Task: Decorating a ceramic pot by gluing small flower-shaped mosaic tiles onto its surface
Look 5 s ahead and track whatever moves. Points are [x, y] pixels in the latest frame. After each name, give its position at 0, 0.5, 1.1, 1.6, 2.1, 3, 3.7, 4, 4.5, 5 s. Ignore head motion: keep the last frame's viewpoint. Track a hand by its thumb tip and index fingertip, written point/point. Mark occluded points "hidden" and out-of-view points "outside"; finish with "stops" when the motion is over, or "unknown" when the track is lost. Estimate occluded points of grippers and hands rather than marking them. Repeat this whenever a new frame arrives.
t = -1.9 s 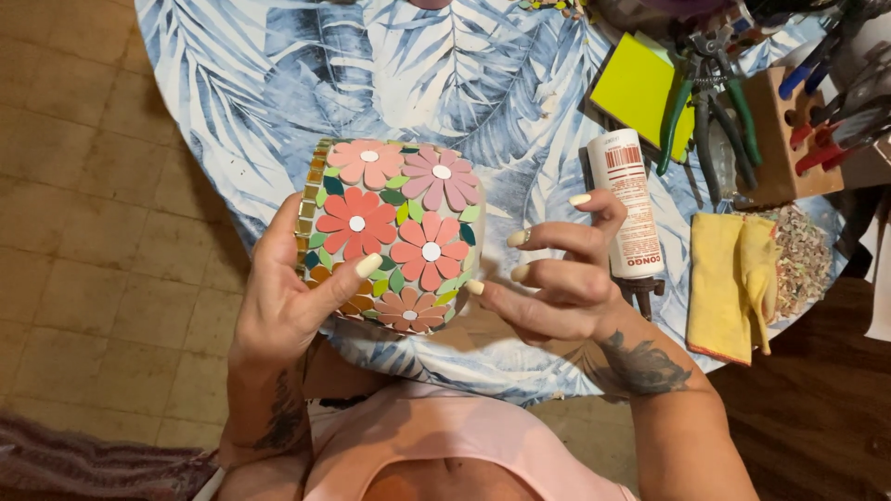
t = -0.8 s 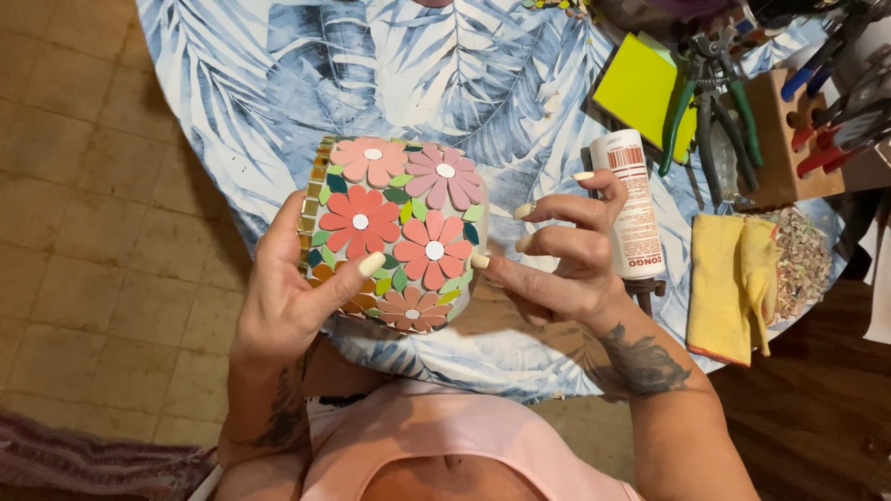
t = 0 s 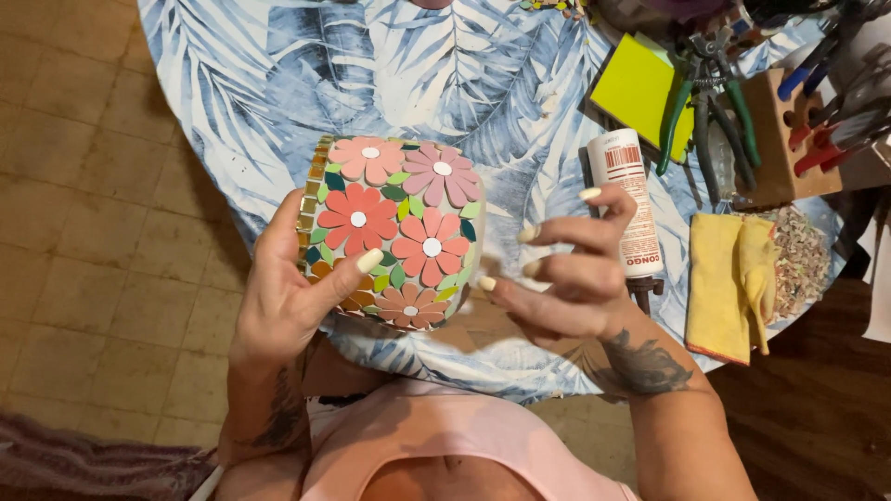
flower mosaic ceramic pot: [393, 231] [391, 231] [391, 231] [397, 230] [431, 237] [449, 232] [416, 196] [440, 208] [457, 210] [467, 237]
left hand: [371, 256]/[357, 193] [372, 256]/[356, 193] [373, 256]/[356, 193] [378, 251]/[361, 189] [416, 232]/[404, 180] [432, 231]/[417, 178] [395, 223]/[374, 156] [417, 231]/[402, 175] [477, 190]/[448, 165] [504, 207]/[475, 184]
right hand: [496, 268]/[499, 291] [490, 266]/[474, 292] [536, 257]/[551, 249] [540, 215]/[543, 210] [568, 257]/[570, 249] [591, 245]/[583, 230] [587, 217]/[560, 194] [545, 278]/[510, 208] [530, 307]/[492, 247] [519, 361]/[499, 281]

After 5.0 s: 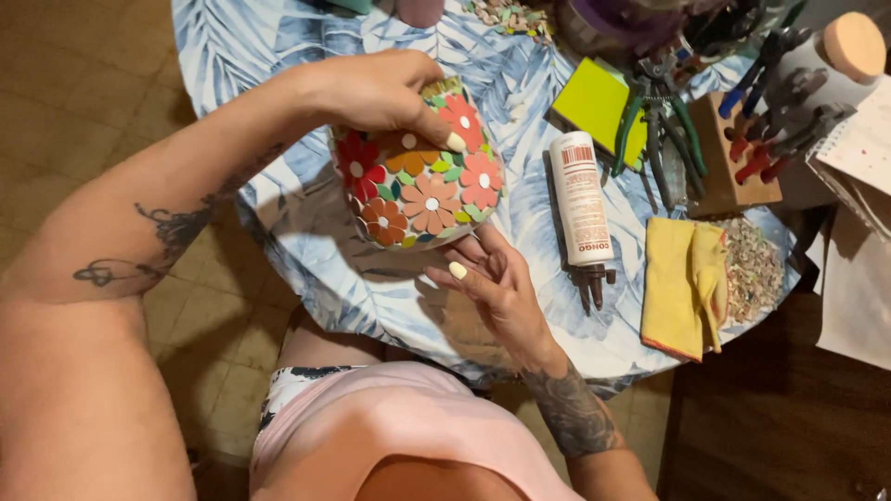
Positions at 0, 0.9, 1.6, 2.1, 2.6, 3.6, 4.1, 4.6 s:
flower mosaic ceramic pot: [418, 164] [415, 153] [423, 76] [408, 50] [380, 43] [381, 55] [371, 48] [368, 39]
left hand: [450, 141]/[429, 126] [402, 78]/[377, 100] [351, 12]/[370, 46] [299, 23]/[351, 72] [283, 62]/[344, 78] [287, 74]/[336, 84] [289, 70]/[338, 83] [310, 135]/[271, 96]
right hand: [454, 269]/[447, 213] [471, 209]/[459, 208] [494, 77]/[484, 93] outside outside outside [360, 108]/outside [374, 89]/outside

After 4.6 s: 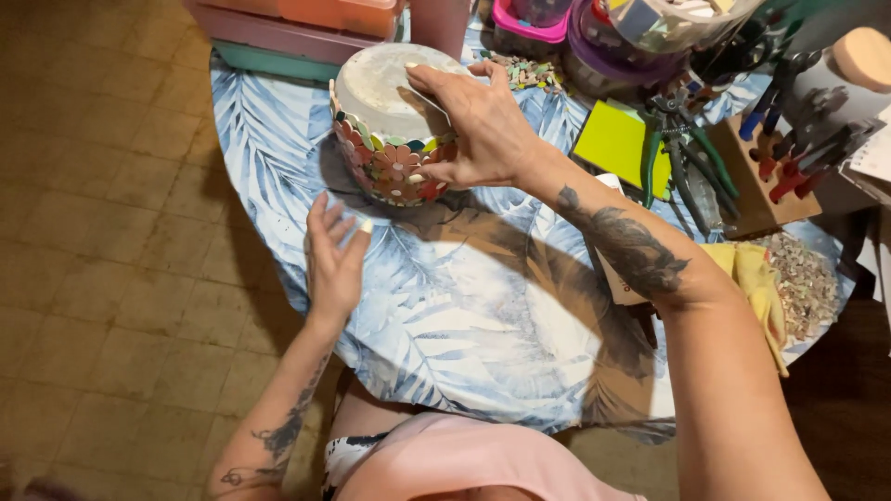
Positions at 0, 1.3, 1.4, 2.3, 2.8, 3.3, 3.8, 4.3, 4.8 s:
white glue bottle: [618, 257] [622, 232] [637, 228] [689, 230] stops
worn sandpaper sheet: hidden outside outside outside outside [586, 279] [538, 277] stops
left hand: [365, 226]/[324, 193] [451, 275]/[454, 242] [458, 277]/[462, 245] [490, 273]/[494, 253] [485, 284]/[495, 264] [455, 282]/[467, 265] [450, 282]/[468, 269] [444, 280]/[462, 268] [442, 266]/[458, 260]
right hand: [420, 176]/[416, 74] [617, 251]/[649, 211] [639, 248]/[670, 212] outside outside [662, 363]/[670, 345] [619, 216]/[615, 209] [554, 75]/[544, 69] [569, 83]/[559, 76]

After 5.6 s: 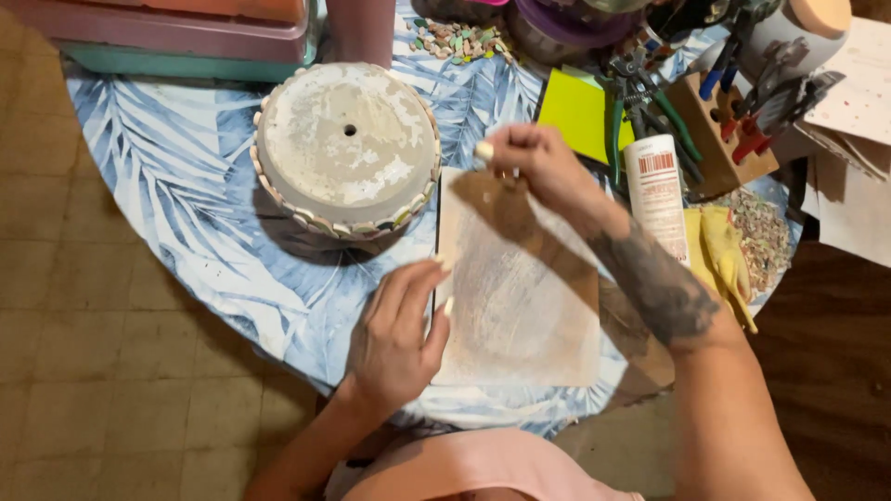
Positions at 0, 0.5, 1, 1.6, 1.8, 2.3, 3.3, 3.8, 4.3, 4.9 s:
worn sandpaper sheet: [517, 280] [517, 280] [517, 280] [517, 280] [518, 280] [508, 245] stops
small mosaic tile piece: [479, 149] [513, 296] [517, 312] [519, 318] [544, 309] [543, 309] [515, 313] hidden hidden hidden
left hand: [441, 303]/[446, 270] [514, 306]/[518, 283] [521, 323]/[525, 309] [522, 342]/[523, 324] [532, 423]/[530, 404] [498, 402]/[471, 350] [510, 330]/[517, 312] [510, 414]/[501, 367] [511, 429]/[495, 365] [507, 437]/[494, 366]
right hand: [487, 149]/[486, 158] [518, 288]/[515, 285] [524, 305]/[516, 326] [528, 314]/[515, 324] [550, 302]/[538, 316] [550, 301]/[545, 315] [518, 310]/[506, 326] [524, 332]/[533, 329] [456, 286]/[473, 284] [463, 288]/[476, 284]

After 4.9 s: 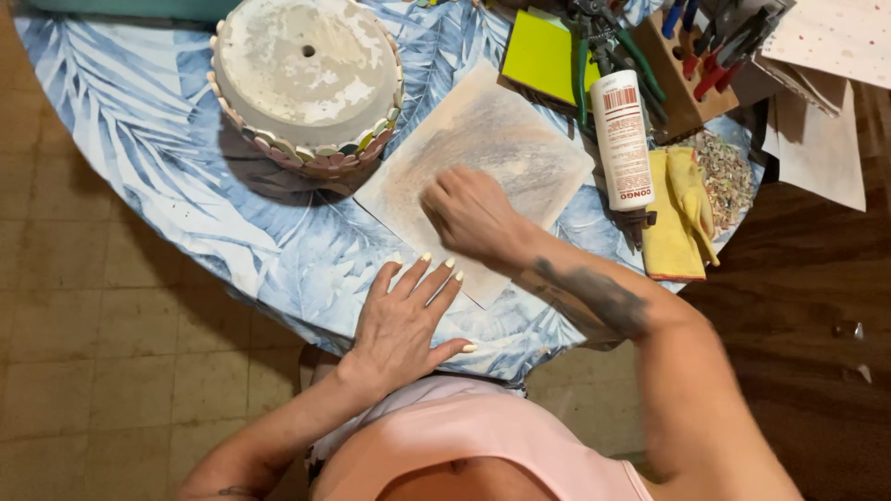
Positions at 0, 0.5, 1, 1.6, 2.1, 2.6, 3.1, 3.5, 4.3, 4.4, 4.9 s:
left hand: [472, 348]/[458, 282] [474, 347]/[456, 280] [473, 344]/[459, 280] [483, 251]/[492, 234] [481, 250]/[488, 236] [481, 301]/[476, 264] [473, 330]/[461, 277] [477, 339]/[464, 276] [477, 344]/[464, 276] [477, 342]/[463, 276] [486, 264]/[489, 228]
right hand: [427, 213]/[440, 210] [453, 245]/[465, 242] [524, 256]/[528, 250] [495, 238]/[494, 257] [488, 236]/[492, 259] [496, 256]/[507, 256] [417, 192]/[433, 193] [435, 212]/[449, 212] [408, 185]/[421, 187] [437, 224]/[450, 225] [504, 245]/[507, 260]

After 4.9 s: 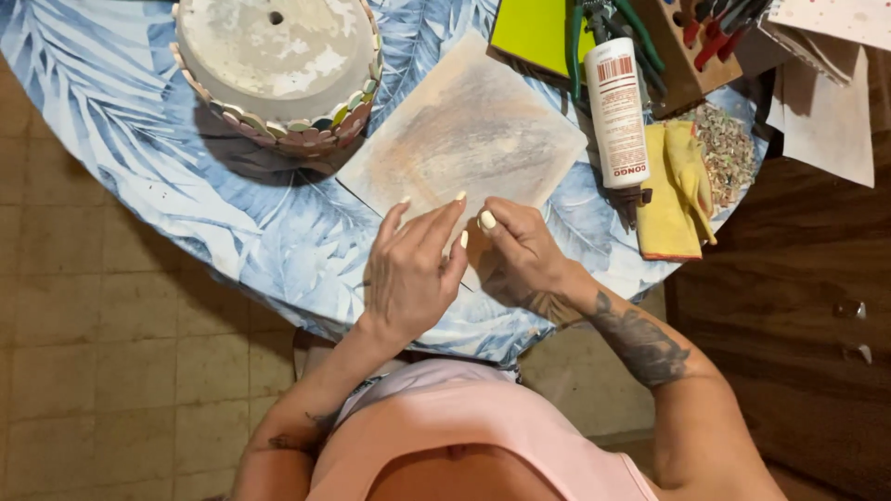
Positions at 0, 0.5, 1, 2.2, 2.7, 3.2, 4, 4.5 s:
small mosaic tile piece: [480, 223] [466, 218] hidden hidden [470, 215] [461, 211] hidden hidden
left hand: [464, 243]/[466, 205] [458, 229]/[465, 212] [460, 255]/[455, 223] [452, 311]/[434, 248] [462, 242]/[462, 204] [452, 224]/[458, 211] [456, 288]/[441, 239] [458, 294]/[440, 238]
right hand: [484, 223]/[488, 239] [470, 213]/[471, 236] [477, 229]/[482, 236] [386, 167]/[396, 160] [476, 219]/[481, 230] [465, 213]/[468, 231] [398, 175]/[414, 175] [385, 162]/[402, 163]

